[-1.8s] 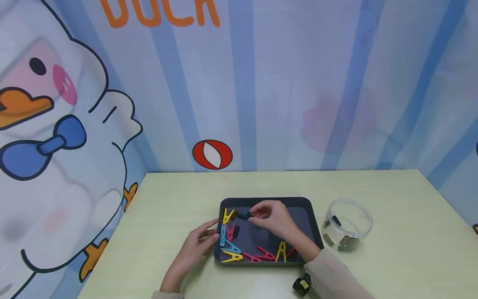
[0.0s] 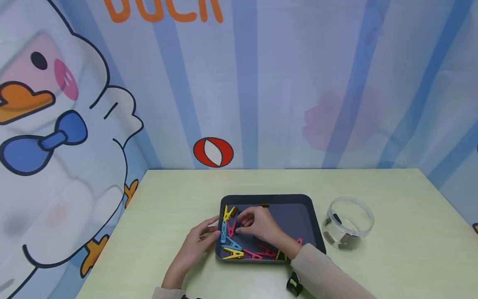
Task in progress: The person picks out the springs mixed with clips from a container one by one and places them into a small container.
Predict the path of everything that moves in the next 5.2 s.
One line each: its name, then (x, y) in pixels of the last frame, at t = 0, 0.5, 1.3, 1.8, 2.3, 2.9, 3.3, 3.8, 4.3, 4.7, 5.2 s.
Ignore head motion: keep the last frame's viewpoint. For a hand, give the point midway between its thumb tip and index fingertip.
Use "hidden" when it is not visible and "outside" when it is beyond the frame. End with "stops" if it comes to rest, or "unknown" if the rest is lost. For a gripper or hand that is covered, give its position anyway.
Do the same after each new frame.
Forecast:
small dark green spring: (238, 228) (238, 228) (237, 229) (238, 228) (239, 227) (239, 225) (242, 222) (245, 219) (251, 213) (257, 207) (263, 202)
right hand: (237, 219) (236, 221) (236, 222) (236, 222) (237, 222) (238, 220) (240, 218) (244, 215) (249, 208) (254, 204) (260, 199)

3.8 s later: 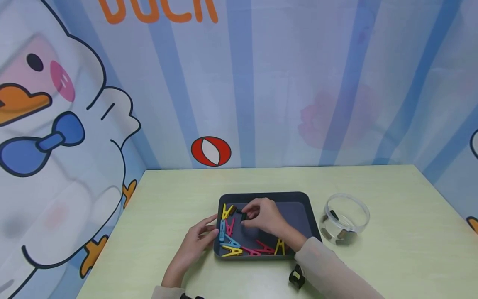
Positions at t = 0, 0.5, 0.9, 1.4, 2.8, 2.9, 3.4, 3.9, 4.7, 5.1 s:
small dark green spring: (243, 217) (249, 211) (255, 205) (261, 200) (298, 185) (301, 185) (309, 183) (318, 185) (337, 190) (341, 195)
right hand: (242, 213) (247, 206) (252, 202) (257, 197) (292, 183) (294, 183) (302, 181) (311, 182) (328, 186) (332, 190)

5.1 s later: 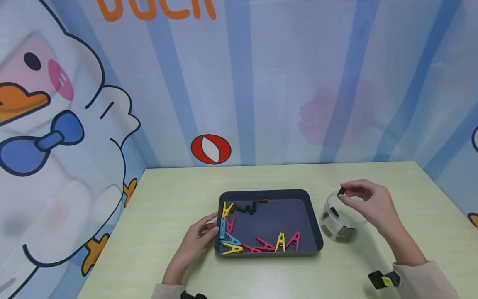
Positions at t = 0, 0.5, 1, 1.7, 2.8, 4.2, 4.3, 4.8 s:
small dark green spring: (341, 192) (344, 195) hidden hidden (346, 215) stops
right hand: (332, 188) (335, 191) (337, 192) (334, 189) (317, 186) (292, 183) (290, 183) (281, 185)

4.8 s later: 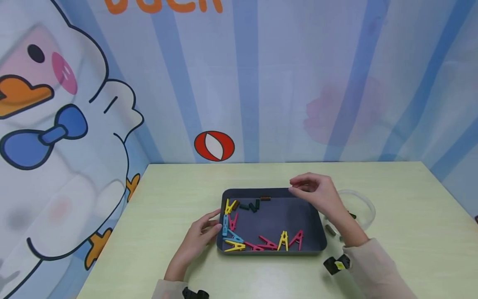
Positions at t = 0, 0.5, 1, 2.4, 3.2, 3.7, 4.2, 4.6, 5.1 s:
right hand: (285, 183) (278, 184) (272, 185) (258, 189) (255, 196) (255, 198) stops

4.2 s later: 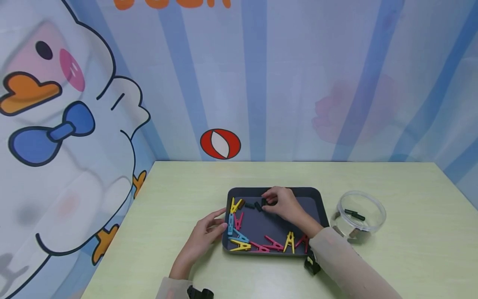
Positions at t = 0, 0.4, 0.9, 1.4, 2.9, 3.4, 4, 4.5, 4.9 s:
small dark green spring: (264, 203) (264, 203) (264, 204) (263, 205) (264, 204) (265, 203) (268, 201) (271, 198) (274, 196)
right hand: (260, 198) (260, 199) (260, 201) (259, 202) (261, 201) (262, 200) (264, 198) (268, 195) (270, 194)

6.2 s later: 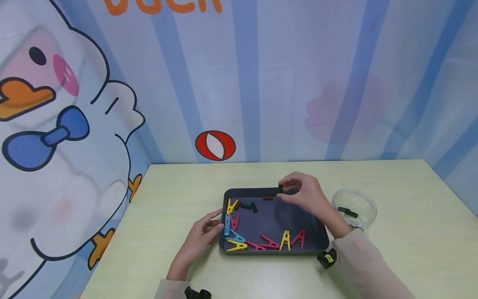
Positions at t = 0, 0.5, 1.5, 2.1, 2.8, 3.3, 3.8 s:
small dark green spring: (280, 189) (288, 186) (313, 183) (329, 184) (339, 189) (343, 195) hidden
right hand: (274, 187) (281, 186) (305, 181) (319, 182) (330, 187) (333, 191) (334, 191)

